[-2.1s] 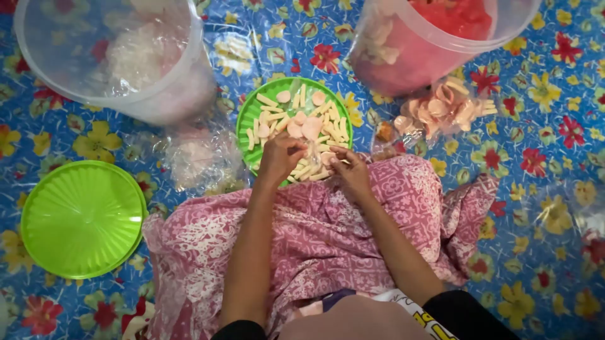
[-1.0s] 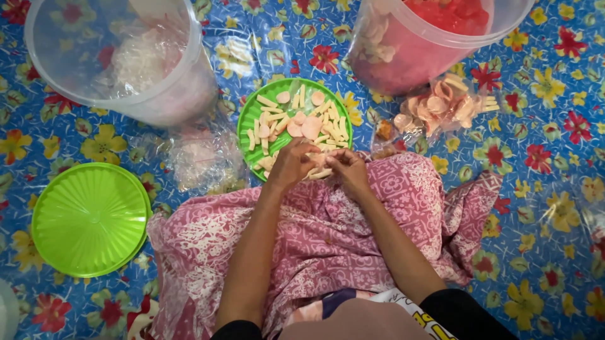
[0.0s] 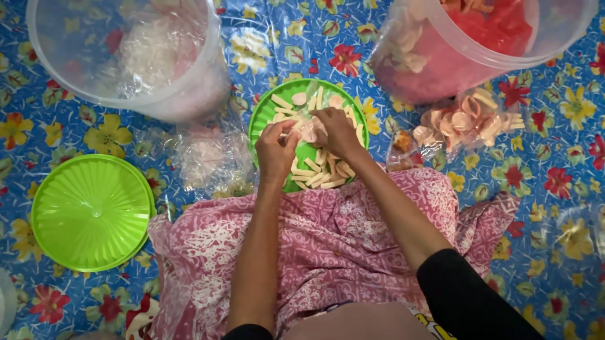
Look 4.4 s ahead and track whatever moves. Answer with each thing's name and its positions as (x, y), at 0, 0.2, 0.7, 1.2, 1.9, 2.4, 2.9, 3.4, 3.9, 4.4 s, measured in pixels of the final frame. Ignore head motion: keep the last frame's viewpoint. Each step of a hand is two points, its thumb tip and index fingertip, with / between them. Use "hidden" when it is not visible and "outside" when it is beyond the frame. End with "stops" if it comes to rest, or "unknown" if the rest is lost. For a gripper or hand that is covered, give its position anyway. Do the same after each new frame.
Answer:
small clear plastic bag of pink crackers: (306, 129) (304, 131) (315, 143) (335, 164) (333, 171) (335, 169) (333, 161) (329, 160) (304, 134) (303, 134)
left hand: (299, 135)/(294, 120) (299, 135)/(294, 120) (309, 144)/(306, 132) (324, 170)/(329, 156) (330, 176)/(334, 159) (333, 180)/(340, 159) (329, 164)/(331, 151) (331, 163)/(335, 149) (307, 134)/(302, 121) (308, 134)/(302, 120)
right hand: (317, 132)/(311, 113) (315, 140)/(313, 121) (347, 164)/(352, 146) (347, 169)/(352, 156) (344, 171)/(344, 164) (345, 166)/(346, 163) (344, 167)/(346, 160) (336, 167)/(339, 154) (345, 109)/(340, 97) (336, 112)/(335, 104)

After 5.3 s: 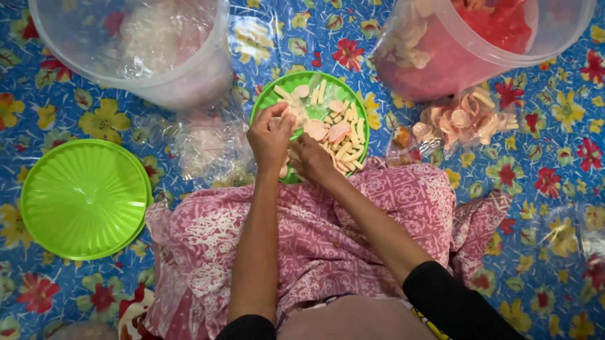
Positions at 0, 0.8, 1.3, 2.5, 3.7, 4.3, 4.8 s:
small clear plastic bag of pink crackers: (291, 117) (333, 150) (337, 160) (336, 156) (316, 143) (320, 149) (323, 153)
left hand: (290, 117)/(283, 104) (327, 151)/(332, 138) (329, 162)/(335, 148) (325, 152)/(331, 135) (319, 146)/(308, 120) (323, 149)/(316, 123) (331, 156)/(326, 130)
right hand: (292, 163)/(288, 146) (350, 155)/(357, 147) (348, 158)/(352, 151) (350, 153)/(352, 151) (329, 171)/(336, 162) (348, 154)/(349, 148) (348, 158)/(348, 150)

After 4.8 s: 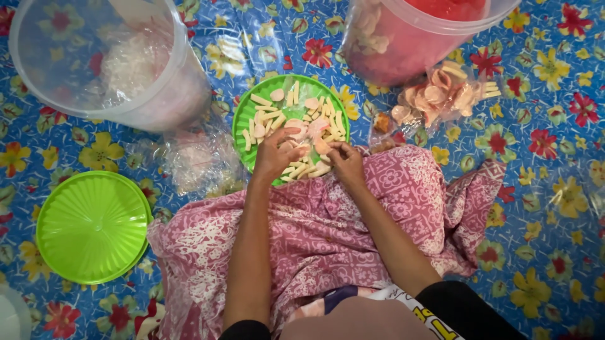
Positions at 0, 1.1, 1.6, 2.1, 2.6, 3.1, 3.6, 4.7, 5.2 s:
small clear plastic bag of pink crackers: (298, 149) (308, 154) (304, 162) (305, 162) (305, 164) (309, 163) (308, 161) (466, 83) (454, 82)
left hand: (306, 152)/(297, 128) (311, 162)/(306, 149) (305, 149)/(307, 144) (305, 149)/(309, 144) (308, 154)/(309, 148) (310, 155)/(311, 149) (307, 152)/(308, 150) (298, 140)/(297, 130) (296, 138)/(293, 143)
right hand: (327, 151)/(326, 144) (317, 154)/(322, 140) (313, 153)/(315, 144) (315, 155)/(315, 149) (316, 157)/(316, 153) (314, 159)/(314, 154) (313, 157)/(315, 148) (468, 97)/(468, 96) (388, 176)/(401, 154)

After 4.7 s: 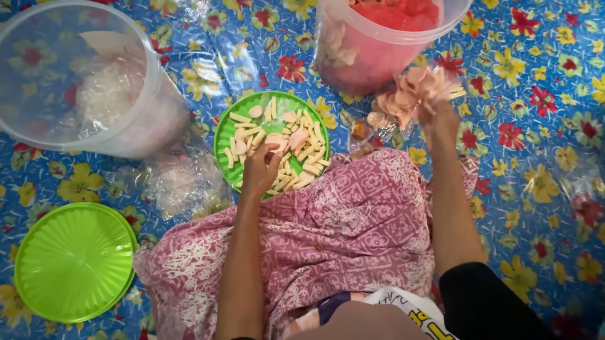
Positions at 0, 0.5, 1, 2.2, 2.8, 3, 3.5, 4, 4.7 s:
small clear plastic bag: hidden hidden hidden hidden hidden (192, 172) (271, 182) (301, 186) (303, 179)
left hand: (280, 154)/(278, 145) (278, 153)/(275, 158) (185, 156)/(186, 146) (189, 189)/(179, 175) (191, 187)/(182, 177) (182, 178)/(180, 165) (259, 180)/(255, 166) (293, 191)/(288, 170) (290, 178)/(289, 170)
right hand: (435, 100)/(436, 99) (370, 182)/(379, 158) (361, 201)/(368, 177) (355, 192)/(364, 171) (356, 194)/(366, 175) (356, 193)/(366, 174) (339, 187)/(337, 173) (312, 171)/(312, 172) (316, 171)/(317, 173)

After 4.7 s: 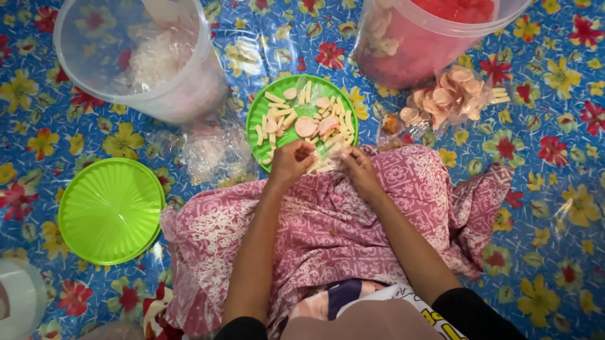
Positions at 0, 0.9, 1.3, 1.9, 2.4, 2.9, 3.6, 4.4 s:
left hand: (313, 159)/(313, 150) (313, 151)/(313, 139) (321, 159)/(309, 136) (324, 162)/(316, 150) (303, 141)/(304, 142) (303, 138)/(298, 129) (326, 162)/(324, 163) (322, 161)/(324, 153)
right hand: (341, 154)/(341, 156) (328, 166)/(334, 156) (330, 164)/(337, 154) (340, 151)/(342, 153) (332, 158)/(332, 156) (333, 157)/(334, 158) (324, 167)/(326, 165) (331, 163)/(329, 157)

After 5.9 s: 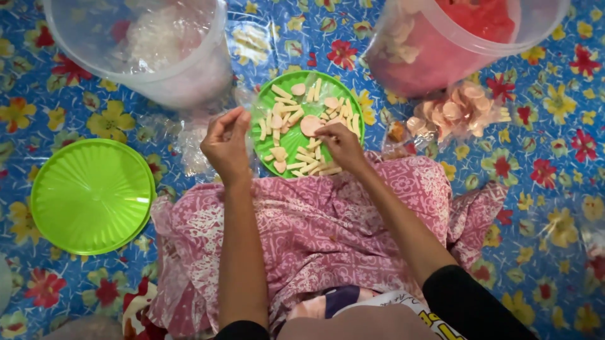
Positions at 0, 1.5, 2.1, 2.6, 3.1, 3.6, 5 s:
small clear plastic bag: (248, 109) (265, 100) (273, 105) (301, 120) (333, 154) (335, 158) (338, 158)
left hand: (251, 113)/(240, 109) (265, 109)/(257, 105) (271, 111)/(264, 107) (294, 129)/(289, 122) (325, 157)/(325, 148) (325, 160)/(325, 150) (333, 157)/(338, 146)
right hand: (319, 138)/(315, 131) (300, 140)/(300, 124) (311, 117)/(309, 106) (328, 118)/(327, 109) (346, 159)/(351, 150) (344, 158)/(347, 152) (347, 153)/(351, 148)

